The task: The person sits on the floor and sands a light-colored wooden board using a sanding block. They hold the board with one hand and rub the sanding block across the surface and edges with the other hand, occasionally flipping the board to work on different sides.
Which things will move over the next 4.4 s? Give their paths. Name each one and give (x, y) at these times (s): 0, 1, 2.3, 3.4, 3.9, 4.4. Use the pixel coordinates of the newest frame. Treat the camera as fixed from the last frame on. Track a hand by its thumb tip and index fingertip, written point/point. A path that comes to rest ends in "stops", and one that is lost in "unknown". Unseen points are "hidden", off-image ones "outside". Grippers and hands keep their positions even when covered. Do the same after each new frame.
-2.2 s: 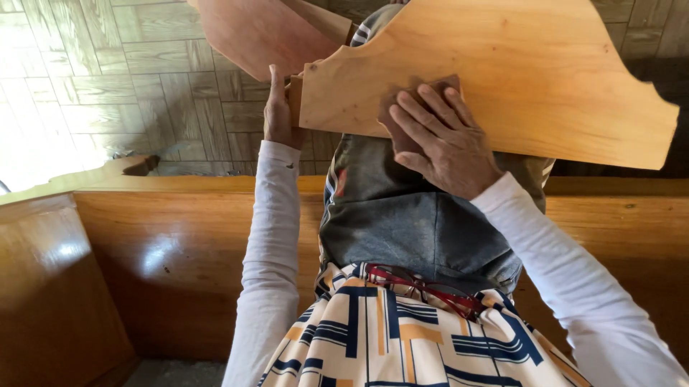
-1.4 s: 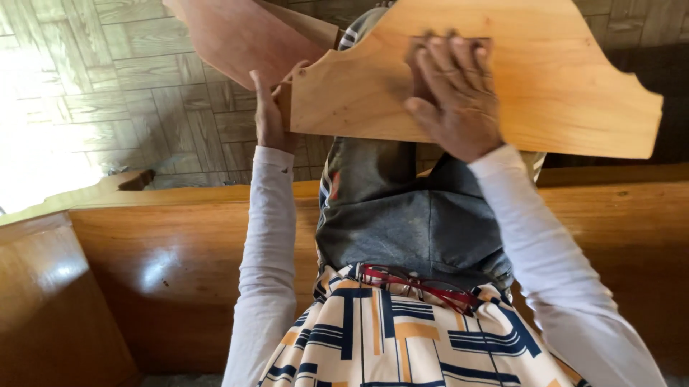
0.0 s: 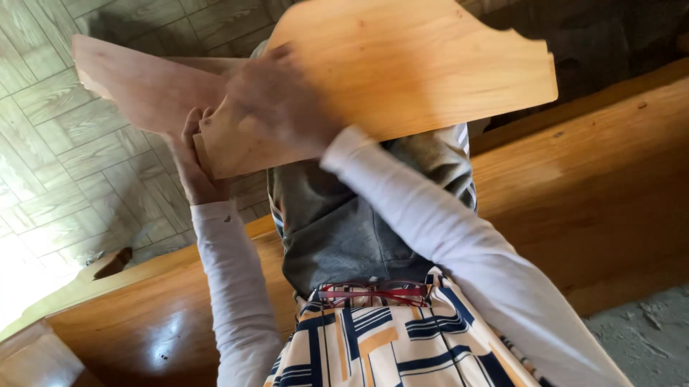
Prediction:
light-colored shaped wooden board: (377, 77) (371, 76) (374, 91) (375, 84) (383, 82) (373, 81)
brown sandpaper pad: (264, 86) (243, 83) (395, 55) (507, 64) (378, 93) (544, 68)
left hand: (194, 120)/(217, 120) (194, 125)/(214, 118) (227, 125)/(222, 110) (223, 117)/(221, 104) (219, 112)/(224, 100) (221, 112)/(223, 101)
right hand: (243, 120)/(228, 101) (218, 133)/(205, 92) (365, 86)/(372, 42) (507, 60)/(491, 37) (364, 116)/(349, 87) (507, 84)/(508, 48)

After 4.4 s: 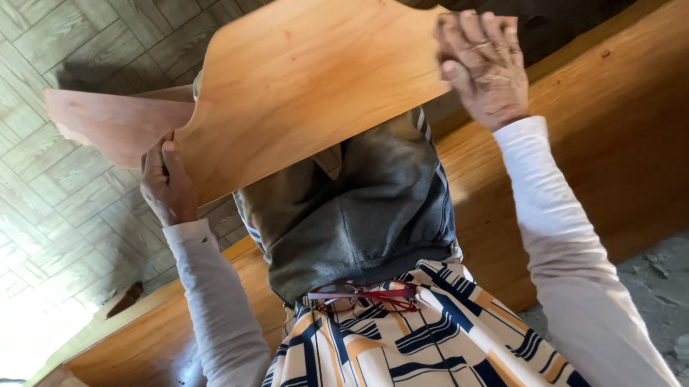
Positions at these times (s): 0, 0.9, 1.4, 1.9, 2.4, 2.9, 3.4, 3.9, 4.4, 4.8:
brown sandpaper pad: (476, 45) (216, 162) (388, 54) (340, 87) (296, 117) (431, 47) (473, 24) (386, 90) (437, 86) (466, 21)
left hand: (167, 146)/(171, 133) (66, 198)/(105, 152) (198, 136)/(170, 124) (194, 138)/(180, 136) (185, 139)/(180, 138) (187, 133)/(181, 132) (187, 141)/(182, 138) (185, 141)/(179, 137) (185, 138)/(179, 136) (191, 143)/(182, 141)
right hand: (443, 68)/(436, 32) (224, 201)/(199, 187) (388, 46)/(362, 33) (394, 26)/(395, 11) (284, 148)/(272, 119) (412, 50)/(416, 15) (441, 41)/outside (363, 117)/(364, 77) (403, 98)/(418, 54) (432, 37)/outside

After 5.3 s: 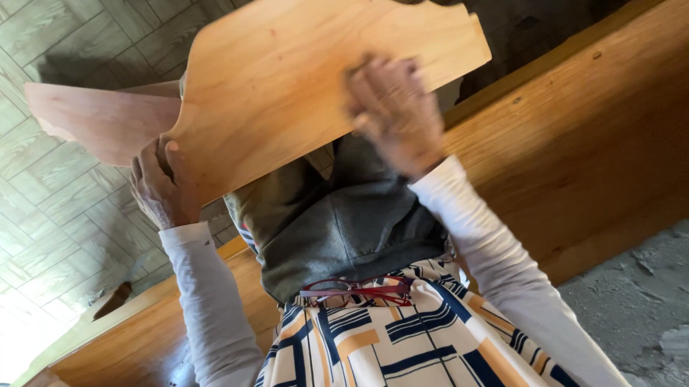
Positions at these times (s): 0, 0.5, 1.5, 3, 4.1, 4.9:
brown sandpaper pad: (382, 88) (383, 90) (328, 108) (188, 111) hidden hidden
left hand: (171, 145)/(165, 142) (168, 140)/(160, 136) (168, 141)/(163, 138) (155, 150)/(159, 136) (153, 154)/(159, 146) (105, 170)/(128, 147)
right hand: (365, 116)/(364, 71) (364, 110)/(365, 67) (303, 145)/(300, 91) (161, 148)/(149, 123) (270, 33)/(269, 14) (189, 89)/(175, 80)

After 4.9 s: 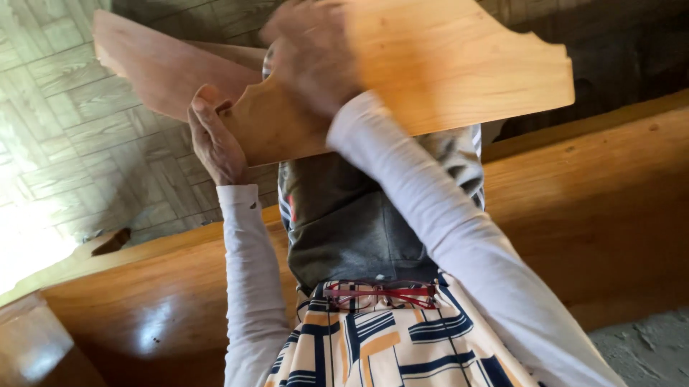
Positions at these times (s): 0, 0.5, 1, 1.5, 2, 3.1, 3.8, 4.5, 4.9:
brown sandpaper pad: hidden (535, 72) (259, 108) (553, 73) (249, 144) (322, 144) (267, 141) (244, 113) (352, 123)
left hand: (193, 104)/(212, 90) (185, 102)/(207, 80) (162, 113)/(186, 80) (156, 122)/(193, 82) (142, 117)/(189, 80) (129, 126)/(192, 87) (132, 134)/(190, 91) (131, 133)/(186, 87) (131, 131)/(187, 86)
right hand: (283, 52)/(273, 39) (494, 67)/(534, 38) (236, 146)/(223, 96) (519, 85)/(547, 43) (245, 198)/(215, 144) (312, 205)/(287, 155) (271, 201)/(236, 155) (235, 168)/(209, 128) (330, 172)/(312, 127)

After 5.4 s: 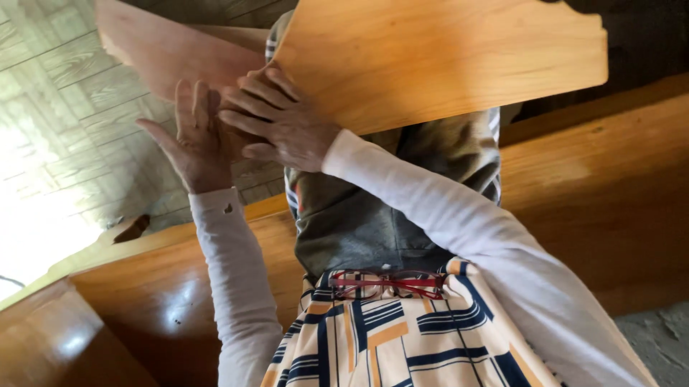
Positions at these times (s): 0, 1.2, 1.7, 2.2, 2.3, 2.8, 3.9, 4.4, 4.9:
brown sandpaper pad: (256, 102) hidden hidden (582, 49) (586, 54) (322, 67) (336, 112) (610, 53) (318, 80)
left hand: (138, 124)/(186, 77) (236, 104)/(225, 78) (239, 112)/(189, 76) (334, 65)/(302, 20) (330, 60)/(303, 17) (270, 62)/(262, 20) (263, 60)/(254, 26) (317, 73)/(285, 31) (284, 77)/(265, 33)
right hand: (245, 156)/(223, 114) outside/(383, 3) (241, 97)/(227, 77) (523, 48)/(554, 13) (536, 52)/(566, 13) (297, 110)/(288, 69) (319, 163)/(304, 119) (570, 68)/(594, 24) (302, 129)/(287, 84)

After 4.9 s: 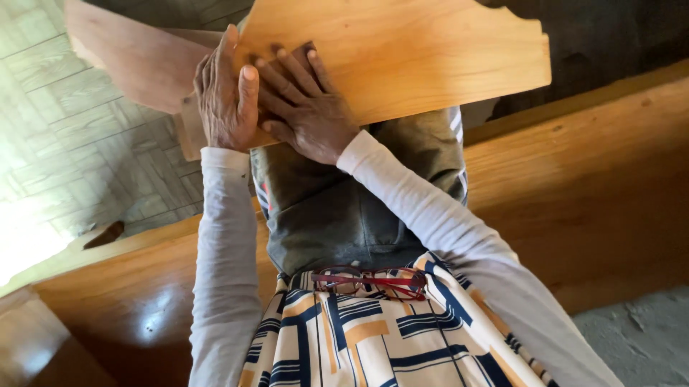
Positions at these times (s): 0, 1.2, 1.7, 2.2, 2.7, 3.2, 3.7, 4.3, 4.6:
light-colored shaped wooden board: (368, 59) (343, 63) (341, 67) (341, 64) (349, 67) (352, 61) (351, 69) (360, 61) (356, 67)
brown sandpaper pad: (285, 77) (295, 42) (510, 30) (303, 46) (286, 45) (269, 44) outside (482, 23) (499, 38)
left hand: (247, 72)/(229, 29) (245, 73)/(215, 29) (250, 70)/(216, 24) (230, 74)/(202, 29) (210, 110)/(177, 85) (200, 113)/(175, 85) (211, 111)/(181, 86) (197, 116)/(177, 89) (197, 115)/(178, 86)
right hand: (270, 127)/(254, 82) (277, 78)/(278, 21) (471, 41)/(502, 1) (280, 79)/(271, 46) (376, 28)/outside (240, 84)/(237, 37) (414, 2)/outside (271, 46)/(272, 27) (455, 50)/(481, 14)

